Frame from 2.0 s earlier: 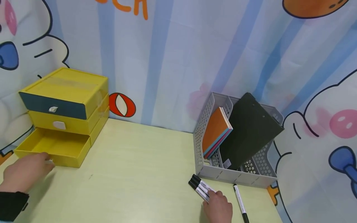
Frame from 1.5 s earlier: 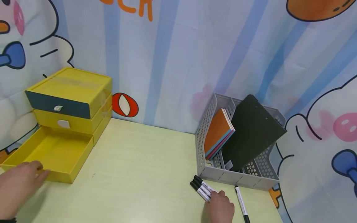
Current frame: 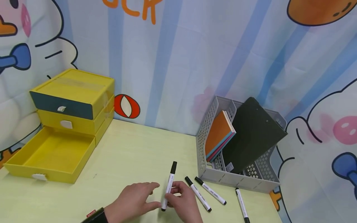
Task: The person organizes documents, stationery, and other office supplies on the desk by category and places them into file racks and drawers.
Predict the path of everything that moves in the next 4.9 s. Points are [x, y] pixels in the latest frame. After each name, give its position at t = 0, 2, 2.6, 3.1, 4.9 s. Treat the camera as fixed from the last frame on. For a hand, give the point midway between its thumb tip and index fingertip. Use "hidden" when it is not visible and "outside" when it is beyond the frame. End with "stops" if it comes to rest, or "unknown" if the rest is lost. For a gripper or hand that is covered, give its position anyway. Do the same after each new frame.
white marker with black cap: [198, 194] [194, 191] [183, 189] [160, 185] [82, 154]
left hand: [160, 190] [90, 158] [135, 168] [159, 184] [87, 158]
right hand: [168, 184] [199, 196] [186, 194] [163, 190] [208, 190]

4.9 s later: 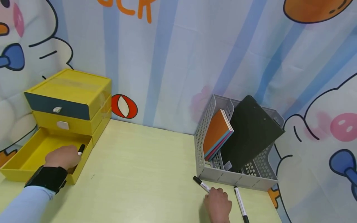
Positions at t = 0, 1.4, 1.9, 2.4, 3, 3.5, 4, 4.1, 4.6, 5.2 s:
white marker with black cap: [208, 188] [167, 185] [156, 181] [146, 179] [82, 149] [68, 148] [75, 156] [75, 156] [74, 157] [73, 159]
white marker with black cap: [241, 205] [241, 205] [241, 205] [241, 205] [241, 205] [241, 205] [237, 202] [234, 202] [213, 196] [176, 186]
left hand: [84, 159] [144, 176] [157, 180] [149, 173] [90, 154] [74, 154] [80, 159] [80, 158] [100, 150] [146, 174]
right hand: [207, 189] [169, 187] [156, 186] [160, 184] [200, 184] [217, 189] [233, 203] [231, 203] [212, 197] [177, 185]

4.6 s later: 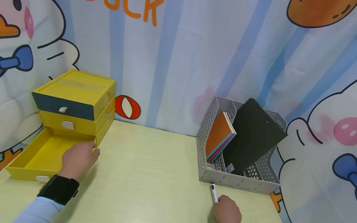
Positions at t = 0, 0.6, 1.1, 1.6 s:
white marker with black cap: [215, 198] [179, 187] [164, 185] hidden
left hand: [103, 150] [149, 175] [165, 184] unknown
right hand: [214, 199] [179, 186] [165, 185] unknown

